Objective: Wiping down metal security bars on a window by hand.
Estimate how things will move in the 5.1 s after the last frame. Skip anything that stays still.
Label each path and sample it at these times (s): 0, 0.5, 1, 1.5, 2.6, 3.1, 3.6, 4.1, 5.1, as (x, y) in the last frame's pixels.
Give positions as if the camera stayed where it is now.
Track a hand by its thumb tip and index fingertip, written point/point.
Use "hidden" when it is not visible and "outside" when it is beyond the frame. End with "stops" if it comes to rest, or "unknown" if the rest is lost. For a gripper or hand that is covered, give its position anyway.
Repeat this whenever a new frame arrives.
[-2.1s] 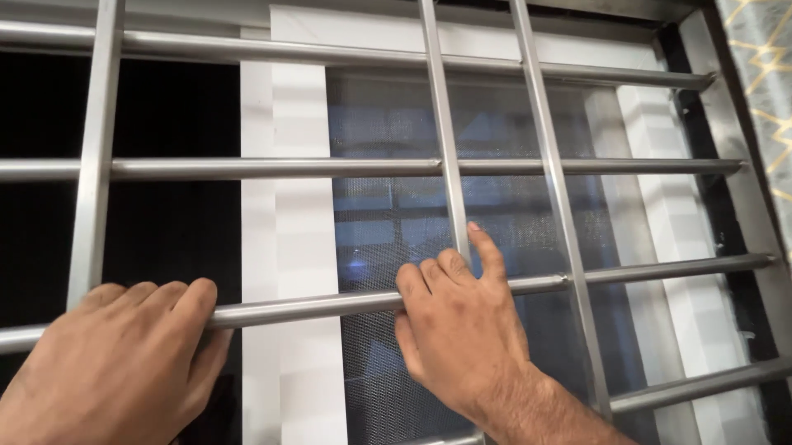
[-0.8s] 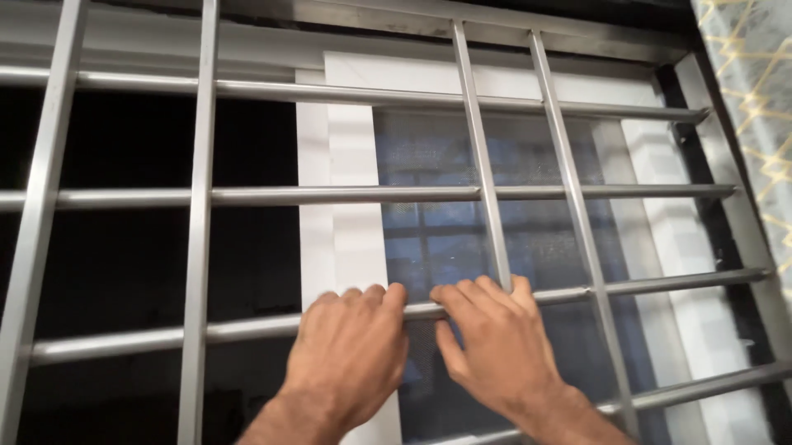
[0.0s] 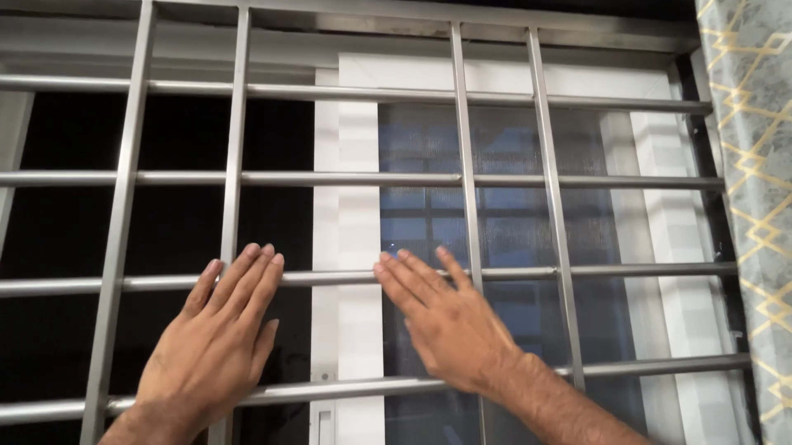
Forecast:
left hand: (277, 324)/(280, 258) (266, 370)/(249, 311) (268, 415)/(259, 360) (289, 407)/(276, 379) (246, 431)/(260, 378) (253, 416)/(236, 421) (279, 433)/(269, 379) outside/(317, 394) (275, 440)/(270, 410)
right hand: (413, 325)/(384, 266) (413, 352)/(425, 290) (411, 409)/(426, 350) (405, 429)/(412, 362) (412, 426)/(408, 370) (391, 425)/(405, 384) (372, 439)/(388, 371) outside/(334, 394) (405, 431)/(413, 386)

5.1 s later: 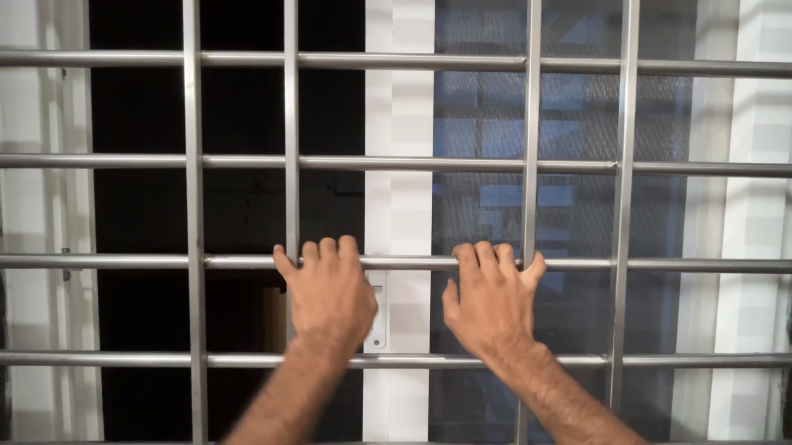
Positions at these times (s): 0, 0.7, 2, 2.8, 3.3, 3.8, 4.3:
left hand: (350, 283)/(344, 262) (405, 328)/(408, 272) (375, 370)/(386, 318) (355, 385)/(372, 326) (345, 362)/(331, 337) (343, 370)/(332, 319) (385, 395)/(382, 331)
right hand: (453, 287)/(461, 255) (454, 318)/(445, 263) (432, 385)/(424, 320) (472, 400)/(470, 325) (453, 395)/(468, 331) (429, 391)/(428, 321) (422, 394)/(399, 335)

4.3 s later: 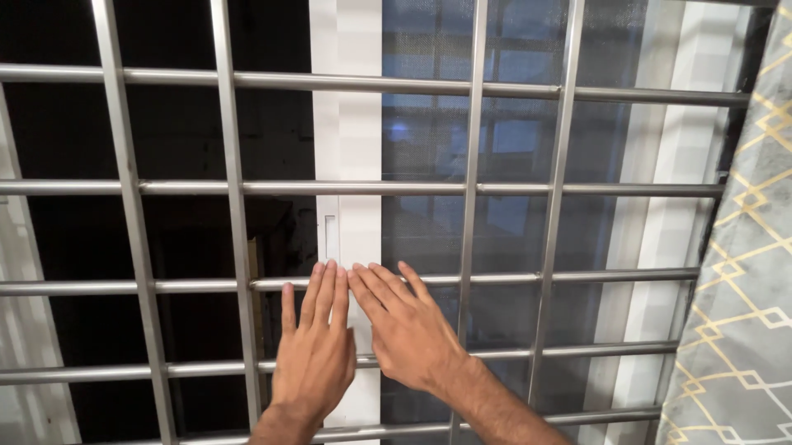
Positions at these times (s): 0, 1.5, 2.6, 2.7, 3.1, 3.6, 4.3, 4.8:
left hand: (344, 331)/(340, 271) (334, 324)/(336, 263) (306, 287)/(286, 260) (310, 299)/(284, 257) (306, 386)/(285, 338) (324, 425)/(292, 365) (312, 415)/(328, 363) (300, 413)/(311, 359)
right hand: (379, 329)/(356, 275) (378, 340)/(353, 272) (418, 310)/(429, 258) (418, 320)/(431, 260) (405, 397)/(425, 340) (402, 428)/(417, 357) (399, 418)/(377, 365) (436, 417)/(433, 360)

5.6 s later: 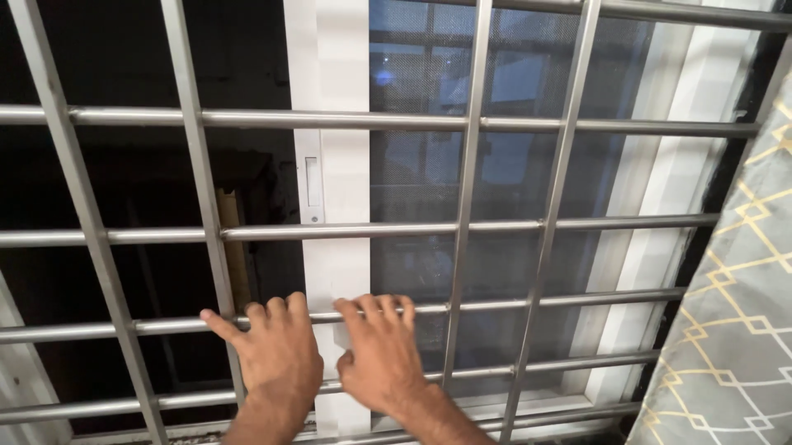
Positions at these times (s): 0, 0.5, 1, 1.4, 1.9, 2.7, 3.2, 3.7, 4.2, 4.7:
left hand: (294, 352)/(286, 316) (312, 364)/(314, 300) (288, 335)/(281, 302) (289, 321)/(284, 311) (358, 348)/(358, 283) (285, 412)/(283, 380) (291, 412)/(284, 393) (324, 387)/(315, 365) (283, 415)/(289, 376) (303, 416)/(289, 388)
right hand: (354, 355)/(342, 301) (362, 363)/(338, 302) (402, 349)/(405, 284) (394, 323)/(403, 296) (376, 354)/(376, 283) (392, 409)/(416, 359) (383, 389)/(383, 368) (338, 398)/(338, 374) (409, 401)/(412, 373) (391, 423)/(403, 359)

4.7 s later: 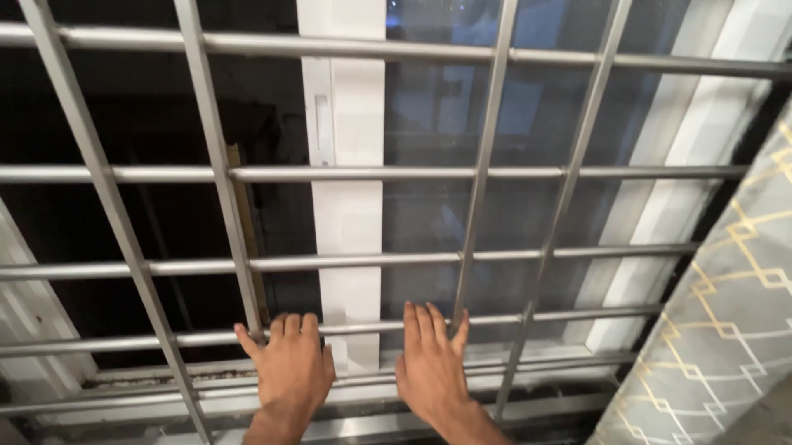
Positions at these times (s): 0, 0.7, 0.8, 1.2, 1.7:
left hand: (321, 354)/(307, 330) (361, 369)/(365, 306) (353, 372)/(360, 310) (305, 386)/(294, 324) (338, 358)/(333, 300)
right hand: (401, 361)/(412, 305) (389, 375)/(377, 309) (399, 376)/(381, 312) (418, 384)/(427, 322) (392, 366)/(388, 308)

